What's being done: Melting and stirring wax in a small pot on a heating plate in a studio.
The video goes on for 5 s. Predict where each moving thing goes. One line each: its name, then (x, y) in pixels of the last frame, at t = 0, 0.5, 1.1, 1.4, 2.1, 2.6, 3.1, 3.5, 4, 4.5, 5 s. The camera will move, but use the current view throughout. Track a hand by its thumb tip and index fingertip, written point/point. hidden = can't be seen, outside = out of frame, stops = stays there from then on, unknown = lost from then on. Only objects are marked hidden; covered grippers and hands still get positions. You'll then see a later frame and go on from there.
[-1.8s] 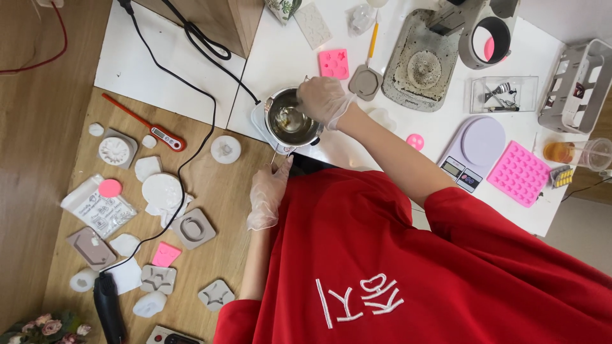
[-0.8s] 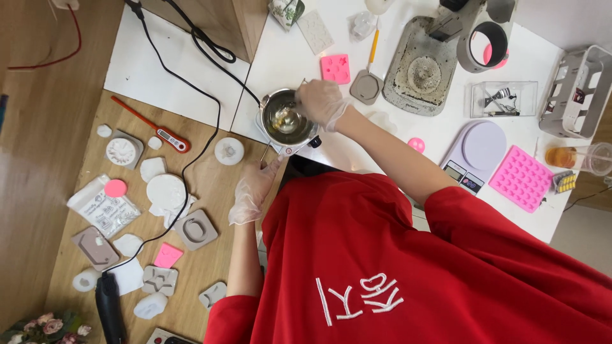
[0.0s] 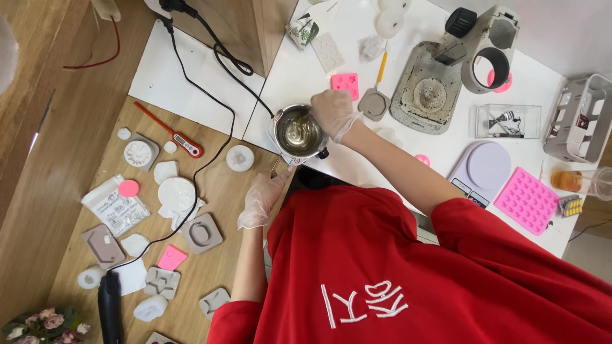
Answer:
right hand: (318, 107)/(325, 108) (298, 113)/(301, 121) (306, 138)/(311, 143) (307, 104)/(316, 113) (289, 119)/(294, 120) (290, 125)/(296, 128) (310, 101)/(316, 110) (319, 106)/(322, 108) (303, 114)/(309, 113) (318, 105)/(323, 108) (303, 110)/(308, 114)

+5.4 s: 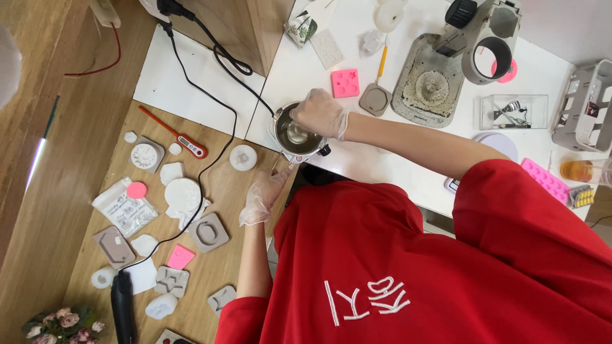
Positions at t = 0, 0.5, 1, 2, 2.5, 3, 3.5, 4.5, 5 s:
small steel melting pot with wire handle: (300, 130) (298, 128) (298, 127) (301, 124) (299, 123) (299, 124) (298, 125) (303, 146) (303, 146)
long gold stirring spoon: (293, 125) (306, 128) (306, 126) (304, 112) (302, 123) (297, 112) (304, 129) (310, 137) (310, 137)
left hand: (288, 165)/(278, 179) (289, 165)/(279, 180) (291, 163)/(279, 180) (289, 160)/(275, 178) (289, 160)/(275, 181) (285, 167)/(278, 177) (293, 164)/(275, 176) (549, 217)/(503, 170) unknown
right hand: (300, 114)/(306, 118) (308, 110)/(316, 114) (300, 100)/(303, 102) (315, 90)/(319, 94) (306, 115)/(314, 108) (311, 97)/(314, 91) (309, 118)/(314, 109) (360, 22)/(384, 26) (565, 34)/(595, 42)

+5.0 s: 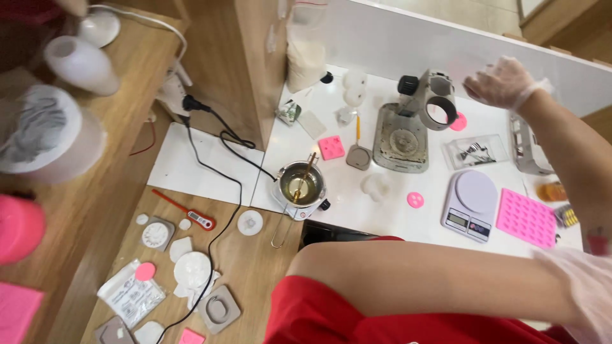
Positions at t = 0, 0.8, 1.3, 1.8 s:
right hand: (462, 85)/(483, 87) (298, 288)/(288, 280) outside outside

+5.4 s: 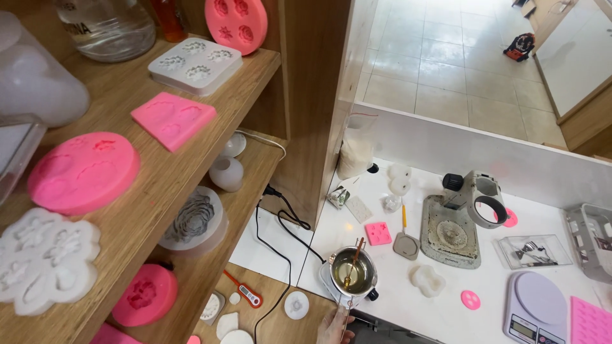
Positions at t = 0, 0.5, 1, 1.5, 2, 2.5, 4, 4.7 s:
small steel melting pot with wire handle: (353, 271) (344, 273) (358, 284) stops
long gold stirring spoon: (354, 261) (354, 261) (354, 261) (354, 261) (354, 261) (354, 261) (352, 285) (356, 272)
left hand: (341, 306)/(346, 311) (341, 313)/(339, 311) (351, 314)/(330, 319) outside outside outside outside outside

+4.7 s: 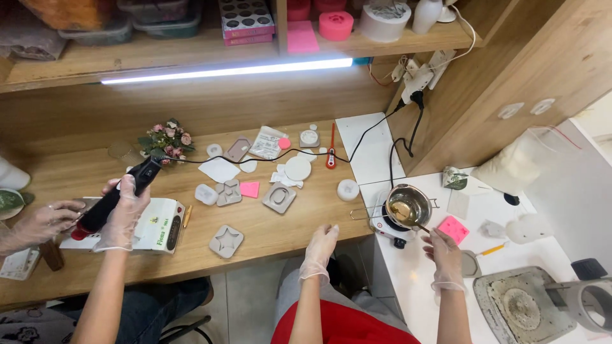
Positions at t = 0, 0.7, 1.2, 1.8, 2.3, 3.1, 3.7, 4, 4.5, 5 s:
long gold stirring spoon: (413, 223) (421, 218) (411, 221) (411, 213) (417, 216) (419, 214) (417, 210) (415, 206) (413, 215) (423, 225)
left hand: (336, 228)/(329, 228) (348, 228)/(335, 224) (350, 228)/(332, 222) (358, 224)/(347, 210) (357, 224)/(350, 205) (359, 227)/(355, 215) (358, 227)/(354, 215) (357, 228)/(353, 218) (372, 236)/(362, 228) (377, 238)/(370, 239)
right hand: (434, 234)/(432, 231) (429, 227)/(436, 223) (421, 231)/(429, 235) (424, 214)/(426, 214) (430, 201)/(422, 206) (435, 206)/(426, 210) (439, 202)/(430, 206) (433, 203)/(424, 204) (423, 222)/(422, 221) (437, 237)/(431, 230)

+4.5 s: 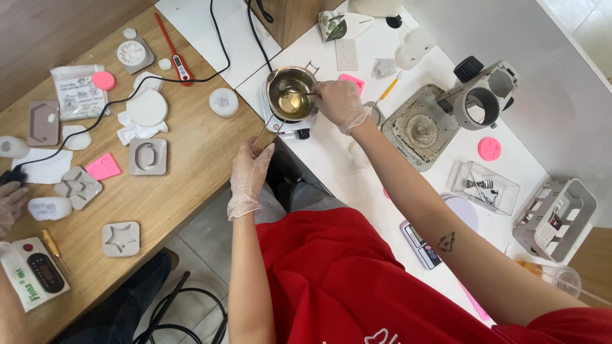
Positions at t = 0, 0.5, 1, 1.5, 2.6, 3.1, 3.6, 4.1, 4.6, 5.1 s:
long gold stirring spoon: (305, 95) (318, 104) (324, 109) (331, 101) (332, 108) (330, 118) (330, 115) (333, 114) (332, 119) (335, 113)
left hand: (273, 146)/(259, 140) (279, 144)/(273, 147) (285, 145)/(275, 127) stops
right hand: (318, 98)/(317, 96) (336, 111)/(328, 106) (338, 126)/(335, 121) (345, 113)/(344, 114) (345, 122)/(342, 124) (343, 133)/(338, 133) (345, 129)/(338, 131) (347, 130)/(343, 131) (345, 133)/(340, 137) (350, 130)/(342, 134)

